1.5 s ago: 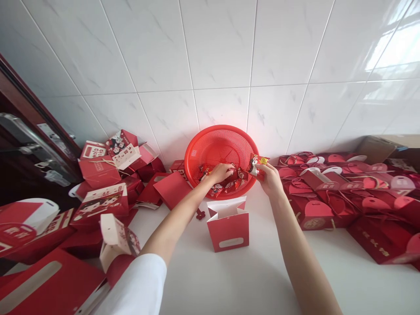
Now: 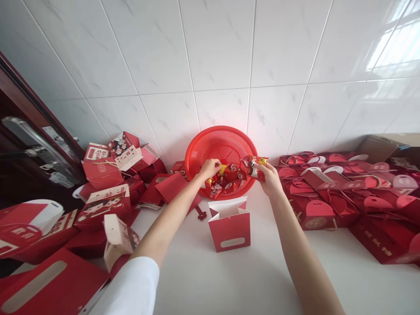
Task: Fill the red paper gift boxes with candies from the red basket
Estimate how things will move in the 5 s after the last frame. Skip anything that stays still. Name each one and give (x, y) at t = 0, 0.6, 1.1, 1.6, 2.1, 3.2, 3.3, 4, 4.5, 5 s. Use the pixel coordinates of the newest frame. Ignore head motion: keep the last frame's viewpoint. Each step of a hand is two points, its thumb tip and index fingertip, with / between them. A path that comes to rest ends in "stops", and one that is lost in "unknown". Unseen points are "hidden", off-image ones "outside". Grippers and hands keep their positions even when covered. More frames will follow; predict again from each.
bunch of red and yellow candy packets: (255, 164) (254, 165) (252, 167) (248, 168) (243, 171) (241, 173) (241, 173) (242, 195) (241, 191) (233, 188)
yellow wrapped candy: (222, 169) (224, 165) (222, 166) (224, 173) (221, 174) (214, 187) (213, 186) (207, 181) (214, 189) (214, 188)
left hand: (221, 167)/(221, 168) (221, 162)/(223, 163) (222, 172)/(216, 170) (223, 179)/(223, 172) (225, 178)/(222, 167) (220, 173)/(224, 174) (218, 173)/(222, 174) (213, 187)/(219, 182) (219, 200)/(225, 191) (222, 196)/(226, 187)
right hand: (253, 164)/(254, 162) (254, 164)/(255, 163) (250, 166)/(252, 164) (248, 166)/(247, 164) (239, 168)/(238, 167) (235, 173)/(232, 164) (236, 173)/(232, 163) (240, 200)/(230, 192) (238, 195)/(229, 189) (233, 192)/(227, 185)

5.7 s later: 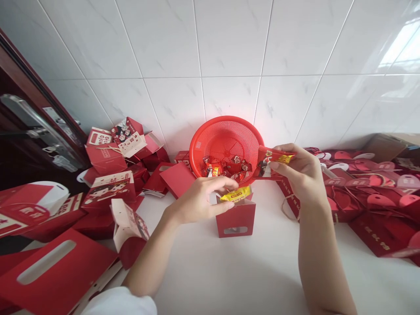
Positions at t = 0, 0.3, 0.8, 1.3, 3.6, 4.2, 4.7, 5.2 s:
red paper gift box with window: (236, 217) (236, 217) (236, 217) (236, 215) (236, 211) (239, 210) (242, 206) (245, 205)
bunch of red and yellow candy packets: (273, 162) (272, 163) (259, 171) (238, 183) hidden hidden hidden hidden
yellow wrapped candy: (236, 194) (236, 198) (233, 229) (233, 229) hidden hidden hidden hidden
left hand: (233, 204)/(240, 187) (235, 202)/(242, 195) (228, 197)/(232, 197) (229, 198)/(234, 191) (230, 206)/(236, 186) (233, 203)/(238, 184) (235, 197)/(240, 174) (237, 188)/(242, 182)
right hand: (270, 162)/(273, 154) (269, 163)/(272, 155) (257, 173)/(256, 164) (240, 185)/(231, 181) unknown

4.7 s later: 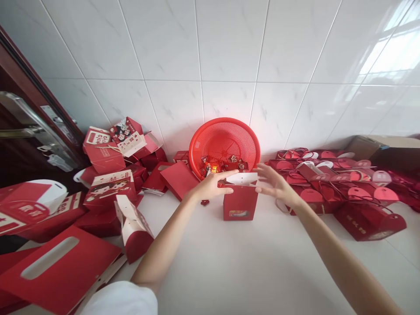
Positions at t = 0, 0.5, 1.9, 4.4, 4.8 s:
red paper gift box with window: (240, 199) (243, 198) (255, 189) hidden hidden
red plastic basket: (224, 151) (224, 151) (223, 157) (229, 173) (229, 173)
left hand: (234, 192)/(238, 171) (235, 183)/(240, 178) (221, 188)/(219, 185) unknown
right hand: (255, 185)/(253, 166) (252, 182)/(247, 180) (263, 168)/(263, 172) (229, 184)/(225, 189) (228, 186)/(222, 189)

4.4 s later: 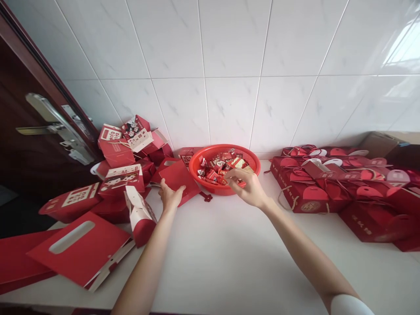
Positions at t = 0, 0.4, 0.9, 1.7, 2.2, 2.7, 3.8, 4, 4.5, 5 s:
red paper gift box with window: hidden (183, 181) (166, 168) (227, 184) (222, 201) (220, 205) (223, 207) stops
red candy packet with cartoon print: hidden hidden hidden hidden hidden hidden hidden (235, 154) (250, 148) (252, 148)
gold wrapped snack: (240, 164) (240, 164) (240, 164) (240, 164) (240, 164) (240, 164) (240, 164) (240, 164) (240, 164) (236, 150)
right hand: (229, 179)/(225, 183) (228, 180)/(223, 183) (225, 184)/(218, 177) (247, 179)/(250, 197) (233, 171)/(244, 187) (241, 165)/(242, 178) (250, 164)/(250, 162) (247, 154)/(249, 151) (247, 149)/(250, 150) (251, 148)/(251, 149)

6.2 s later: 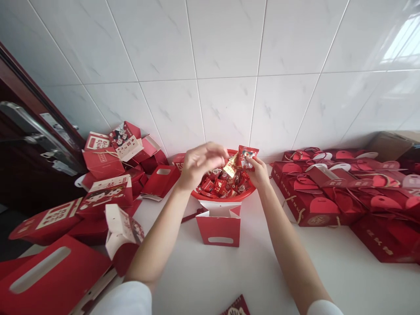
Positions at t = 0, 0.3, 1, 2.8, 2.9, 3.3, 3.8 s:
red candy packet with cartoon print: (247, 157) (247, 158) (248, 159) (224, 190) (225, 191) (226, 193) (213, 189)
gold wrapped snack: (231, 166) (232, 166) (233, 167) (211, 179) (210, 183) (211, 189) hidden
dark red snack packet: (237, 307) (244, 283) (259, 238) hidden hidden hidden hidden
left hand: (223, 157)/(228, 157) (247, 305)/(254, 292) (265, 235)/(268, 233) (216, 207)/(221, 187) (215, 206)/(219, 183) (216, 205)/(217, 194) (214, 207)/(216, 200)
right hand: (245, 156)/(245, 156) (245, 157)/(246, 157) (246, 157)/(247, 158) (224, 193)/(216, 190) (227, 196)/(217, 195) (231, 197)/(222, 199) (215, 193)/(217, 192)

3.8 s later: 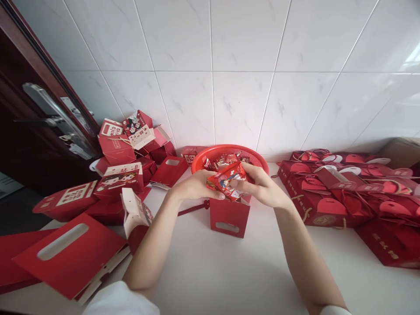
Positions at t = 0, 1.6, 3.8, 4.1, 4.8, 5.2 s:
red paper gift box with window: (230, 214) (231, 212) (233, 214) (233, 214) (235, 210) (236, 207)
left hand: (224, 197)/(225, 192) (226, 202)/(229, 189) (229, 209)/(239, 189) (230, 208)/(240, 190) (229, 205)/(237, 186) (227, 193)/(236, 179)

